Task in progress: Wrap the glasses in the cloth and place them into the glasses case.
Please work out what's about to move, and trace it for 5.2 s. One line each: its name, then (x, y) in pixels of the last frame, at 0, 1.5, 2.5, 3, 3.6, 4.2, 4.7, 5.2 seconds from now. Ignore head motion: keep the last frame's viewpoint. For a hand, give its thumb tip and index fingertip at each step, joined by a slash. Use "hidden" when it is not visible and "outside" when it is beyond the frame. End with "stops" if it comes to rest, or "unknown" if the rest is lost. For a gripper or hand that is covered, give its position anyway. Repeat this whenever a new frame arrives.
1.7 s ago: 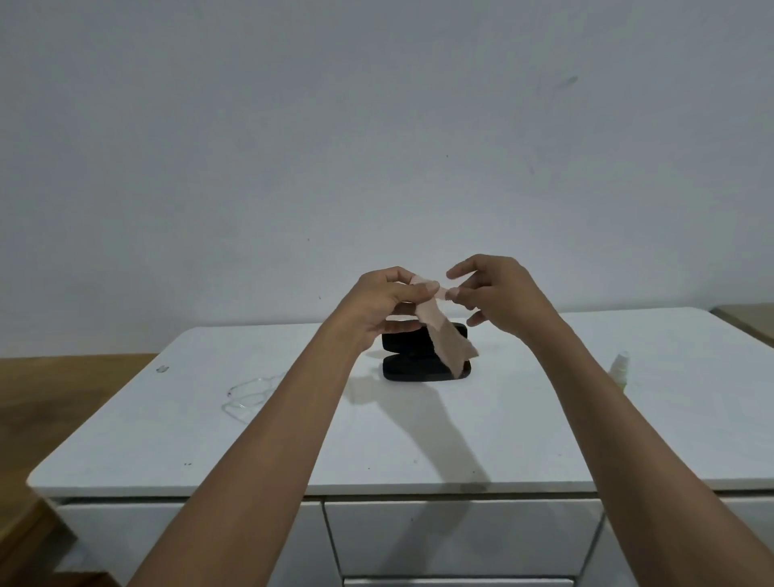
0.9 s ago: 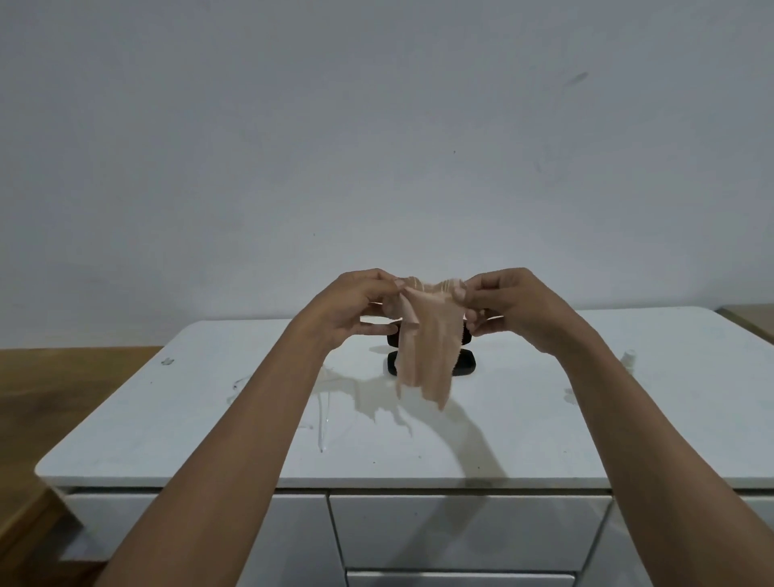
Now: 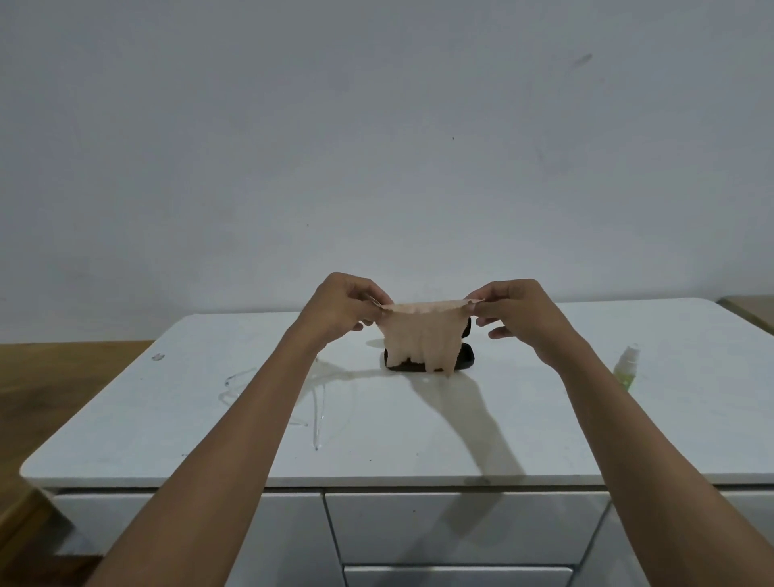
beige cleaning cloth: (424, 334) (432, 429) stops
clear-framed glasses: (242, 386) (242, 386) (242, 386) (242, 386) (262, 384) (406, 387) (429, 419) (427, 418)
left hand: (378, 319)/(387, 312) (420, 404)/(401, 394) (415, 445)/(403, 387) (240, 410)/(267, 376) (240, 379)/(241, 372) (367, 363)/(368, 362) (386, 386)/(390, 383) (359, 395)/(386, 375)
right hand: (470, 308)/(468, 309) (466, 382)/(453, 379) (445, 435)/(441, 386) (348, 390)/(328, 363) (331, 358)/(325, 356) (461, 353)/(453, 347) (481, 379)/(475, 374) (508, 390)/(480, 381)

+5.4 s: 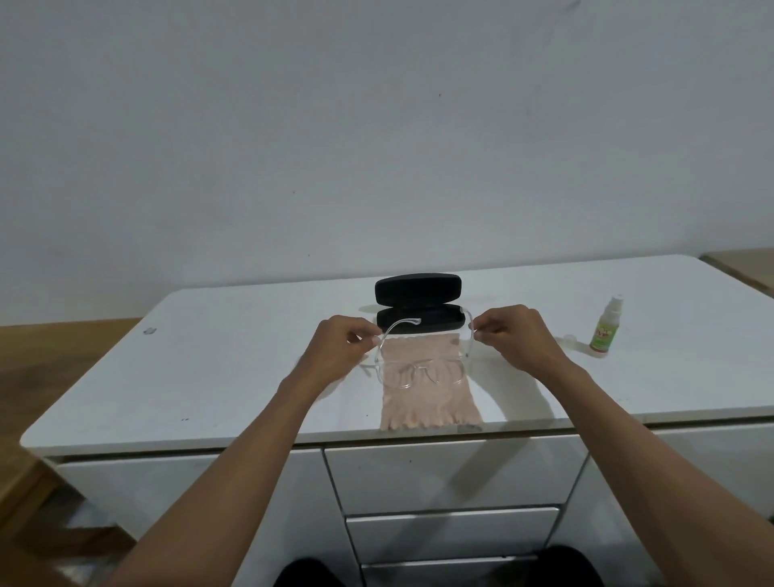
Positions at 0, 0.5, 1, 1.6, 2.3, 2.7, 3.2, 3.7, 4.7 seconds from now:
left hand: (374, 340)/(381, 336) (387, 347)/(389, 342) (388, 349)/(386, 344) (379, 347)/(390, 346) (348, 355)/(367, 353) (394, 419)/(395, 409) (399, 419)/(398, 414) (386, 363)/(385, 366) (383, 355)/(383, 348)
right hand: (480, 335)/(471, 333) (445, 346)/(445, 340) (460, 334)/(457, 339) (472, 340)/(448, 343) (478, 345)/(463, 342) (470, 394)/(473, 391) (470, 404)/(462, 405) (464, 345)/(457, 345) (464, 342)/(484, 332)

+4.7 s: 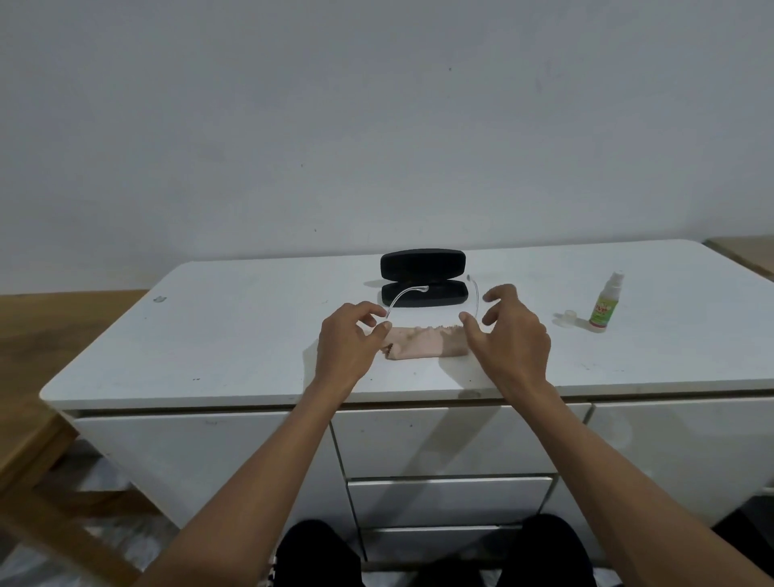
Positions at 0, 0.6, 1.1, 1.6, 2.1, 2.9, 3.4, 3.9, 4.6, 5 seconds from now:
beige cleaning cloth: (426, 343) (426, 343) (424, 345) (428, 343) (426, 341) (422, 285) (419, 280) (418, 288) stops
clear-framed glasses: (427, 330) (432, 330) (428, 333) (429, 335) (427, 334) (423, 278) (422, 275) (420, 282) stops
left hand: (387, 324)/(388, 317) (396, 324)/(407, 317) (388, 307)/(389, 294) (412, 361)/(413, 326) (408, 355)/(412, 329) (405, 298)/(408, 272) (405, 292)/(410, 267) (392, 281)/(399, 276) (393, 285)/(400, 277) (392, 302)/(395, 297)
right hand: (467, 312)/(487, 303) (474, 304)/(473, 302) (452, 329)/(442, 315) (445, 360)/(444, 325) (448, 355)/(441, 323) (446, 298)/(439, 271) (438, 293)/(436, 266) (451, 282)/(436, 277) (453, 282)/(440, 275) (460, 301)/(453, 300)

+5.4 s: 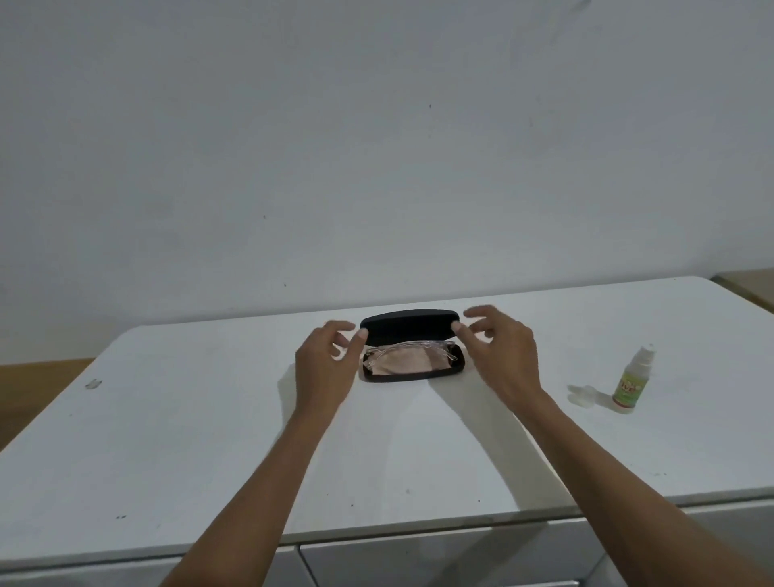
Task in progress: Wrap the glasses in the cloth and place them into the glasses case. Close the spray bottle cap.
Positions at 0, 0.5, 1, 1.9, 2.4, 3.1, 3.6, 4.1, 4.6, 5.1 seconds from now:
black glasses case: (411, 344) (411, 346) (412, 358) (404, 308) stops
clear spray bottle cap: (587, 395) (587, 395) (587, 395) (587, 395) (587, 395) hidden hidden (596, 348) (643, 345) (643, 347)
left hand: (362, 329)/(358, 330) (375, 323)/(376, 328) (374, 361)/(375, 354) (376, 324)/(366, 298) (369, 323)/(366, 295) (498, 372)/(491, 344) (605, 412)/(610, 377) (603, 349)/(606, 337) (647, 356)/(649, 340) (645, 359)/(646, 344)
right hand: (457, 321)/(462, 315) (446, 316)/(453, 326) (453, 356)/(460, 356) (429, 315)/(433, 299) (429, 309)/(429, 292) (542, 363)/(543, 357) (647, 388)/(677, 363) (631, 377)/(636, 369) stops

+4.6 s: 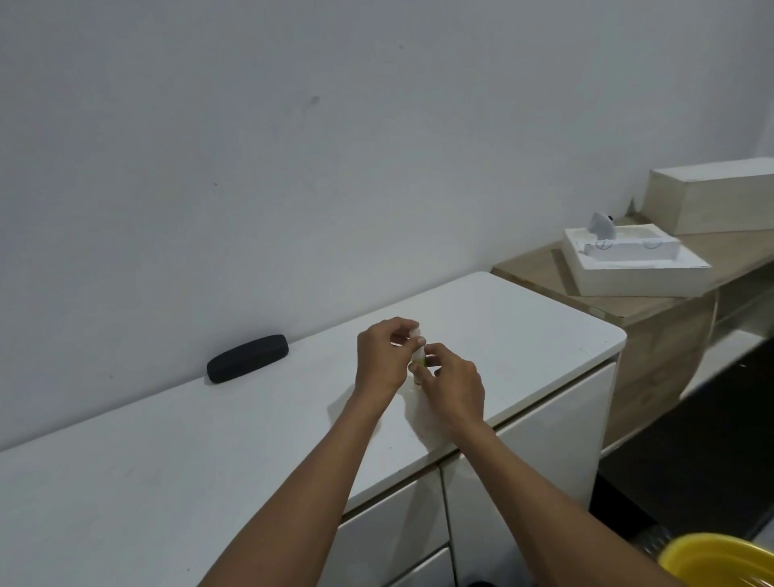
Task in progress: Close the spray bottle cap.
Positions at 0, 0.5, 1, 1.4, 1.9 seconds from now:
small spray bottle with green label: (418, 356) (418, 357) (358, 344) (321, 326) (313, 320)
clear spray bottle cap: (415, 334) (415, 335) (357, 324) (321, 307) (311, 303)
left hand: (419, 341)/(417, 329) (417, 343)/(415, 333) (306, 383)/(283, 378) (294, 381)/(261, 371) (296, 382)/(260, 370)
right hand: (416, 359)/(419, 357) (416, 360)/(420, 357) (355, 350)/(358, 344) (317, 327)/(322, 322) (310, 327)/(316, 322)

